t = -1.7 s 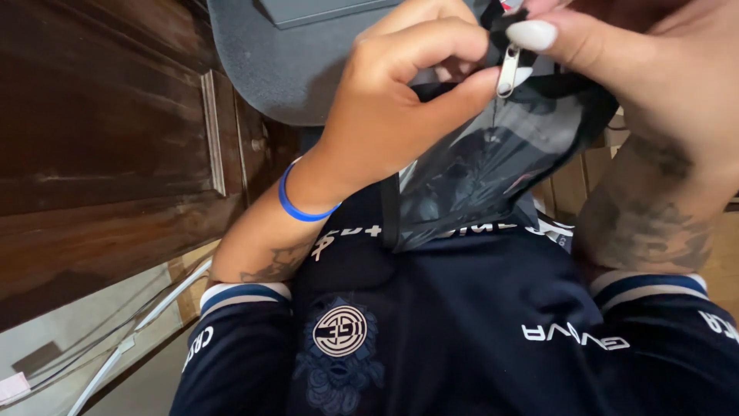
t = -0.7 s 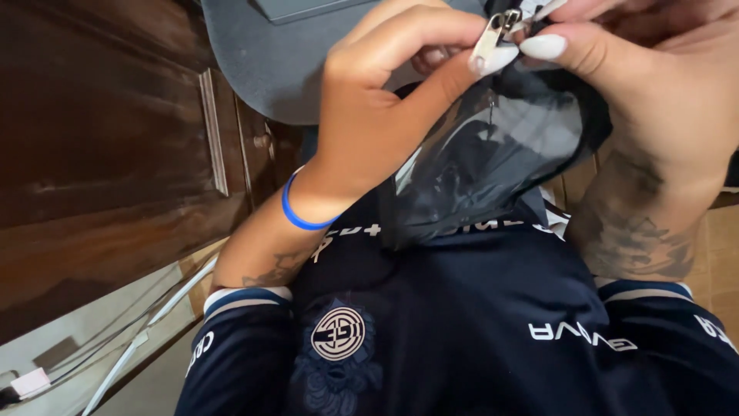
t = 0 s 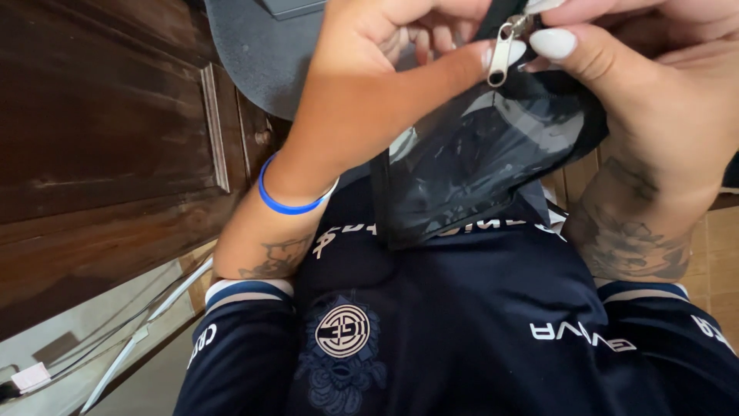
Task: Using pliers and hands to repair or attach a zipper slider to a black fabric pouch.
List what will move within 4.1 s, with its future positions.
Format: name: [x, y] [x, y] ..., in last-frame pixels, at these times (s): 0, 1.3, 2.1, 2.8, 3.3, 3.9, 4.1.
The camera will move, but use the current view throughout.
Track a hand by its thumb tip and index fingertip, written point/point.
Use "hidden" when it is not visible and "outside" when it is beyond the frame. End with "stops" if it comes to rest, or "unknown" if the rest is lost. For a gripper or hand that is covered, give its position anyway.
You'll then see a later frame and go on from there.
black fabric pouch with clear panel: [487, 141] [483, 143] [478, 150] [472, 146] [489, 125] [496, 88] [487, 104]
silver zipper slider with pull tab: [506, 46] [502, 8] [541, 17] [522, 69] [544, 43] [501, 47] [497, 72]
left hand: [495, 54]/[478, 34] [504, 23]/[508, 8] [501, 27]/[521, 12] [520, 18]/[504, 27] [522, 67]/[509, 42] [493, 53]/[488, 23] [492, 71]/[482, 51]
right hand: [537, 28]/[562, 12] [533, 35]/[547, 5] [538, 19]/[542, 33] [548, 72]/[536, 53] outside [536, 18]/outside [503, 41]/[548, 12]

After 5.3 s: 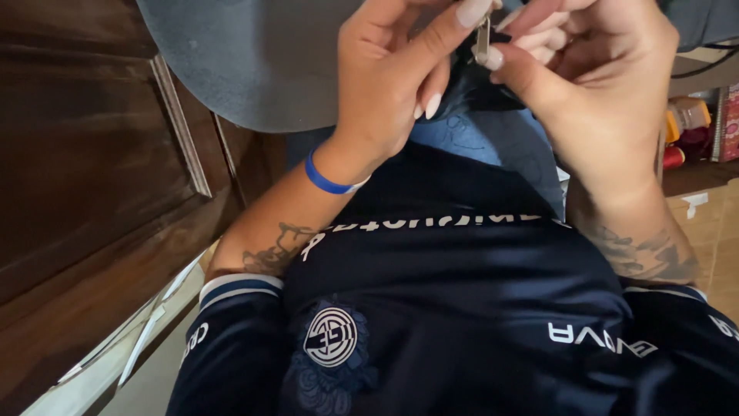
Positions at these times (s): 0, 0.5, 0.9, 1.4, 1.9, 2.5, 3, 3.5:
black fabric pouch with clear panel: [476, 79] [485, 77] [479, 78] [484, 76] [478, 78] [490, 80] [510, 72] [502, 75]
silver zipper slider with pull tab: [484, 32] [506, 38] [503, 19] [504, 26] [498, 56] [515, 51] [527, 41] [525, 32]
left hand: [464, 12]/outside [481, 35]/[478, 7] [471, 17]/[478, 6] [470, 14]/[488, 8] [475, 40]/[491, 21] [490, 42]/[502, 19] [491, 45]/[502, 21] [489, 37]/[500, 14]
right hand: [480, 44]/[524, 35] [503, 29]/[541, 25] [489, 37]/[529, 30] [496, 15]/[531, 31] [509, 45]/[536, 56] [532, 41]/[543, 42] [569, 22]/[537, 33] [546, 14]/[540, 35]

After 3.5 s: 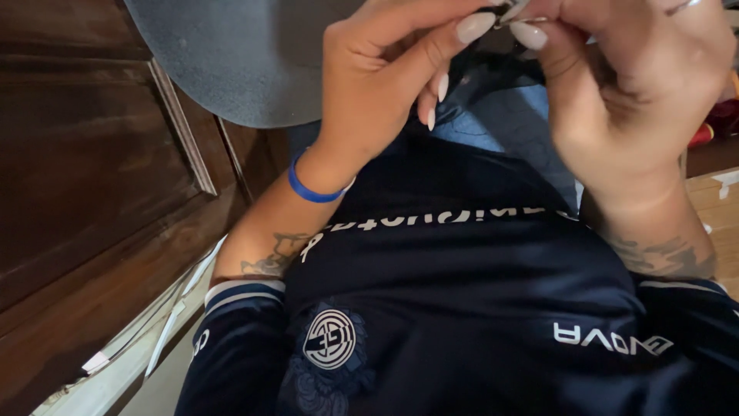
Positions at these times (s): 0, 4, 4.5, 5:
black fabric pouch with clear panel: [491, 69] [484, 57] [470, 88] [458, 88]
right hand: outside/[532, 22] outside/[631, 8] unknown

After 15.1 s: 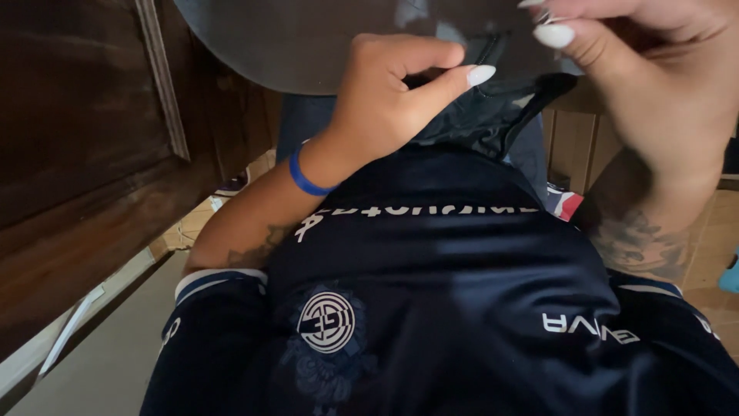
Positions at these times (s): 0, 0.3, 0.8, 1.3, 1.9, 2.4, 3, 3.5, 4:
black fabric pouch with clear panel: [491, 106] [488, 110] [478, 125] [481, 128] [486, 131] [484, 127] [487, 127] [495, 124] [502, 112]
silver zipper slider with pull tab: [547, 18] [551, 25] [531, 45] [525, 53] [523, 62] [509, 80] [517, 77] [525, 65] [524, 65]
left hand: [486, 66]/[413, 92] [487, 73]/[422, 99] [486, 90]/[443, 114] [493, 93]/[443, 117] [496, 102]/[440, 124] [495, 98]/[463, 117] [494, 94]/[467, 111] [497, 91]/[469, 110] [496, 68]/[497, 76]
right hand: [542, 14]/[548, 4] [548, 32]/[566, 20] [544, 29]/[543, 33] [529, 52]/[542, 53] [522, 68]/[524, 65] [523, 75]/[539, 65] [520, 85]/[539, 73] [518, 80]/[528, 53] [510, 72]/[528, 54]

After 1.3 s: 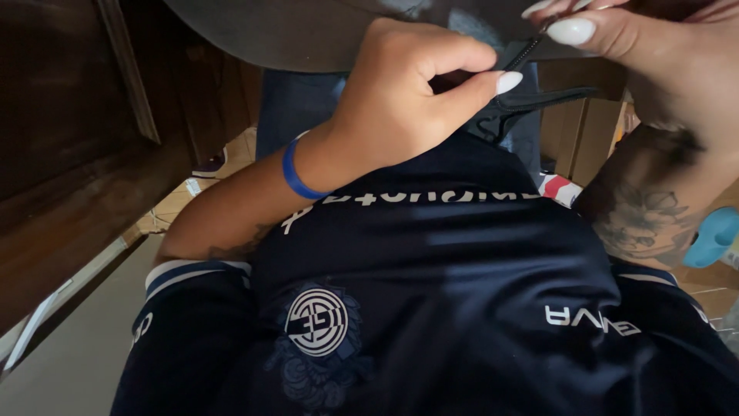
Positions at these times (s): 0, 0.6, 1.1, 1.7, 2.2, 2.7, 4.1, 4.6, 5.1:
black fabric pouch with clear panel: [497, 110] [502, 113] [501, 109] [501, 109] [511, 106] [520, 91] [515, 86] [517, 91] [523, 85]
silver zipper slider with pull tab: [547, 23] [543, 35] [525, 55] [536, 51] [547, 38] [545, 38] [537, 27] [523, 31] [544, 17]
left hand: [512, 69]/[455, 96] [515, 79]/[449, 104] [515, 75]/[477, 96] [513, 71]/[481, 89] [517, 67]/[483, 89] [521, 39]/[521, 48] [515, 22]/[524, 12] [500, 23]/[509, 19] [515, 16]/[523, 13]
right hand: [552, 23]/[567, 24] [541, 42]/[543, 38] [541, 50]/[561, 38] [539, 60]/[561, 47] [538, 55]/[551, 24] [529, 45]/[551, 24] [549, 19]/[557, 22] [544, 24]/[533, 28] [560, 8]/[563, 18]

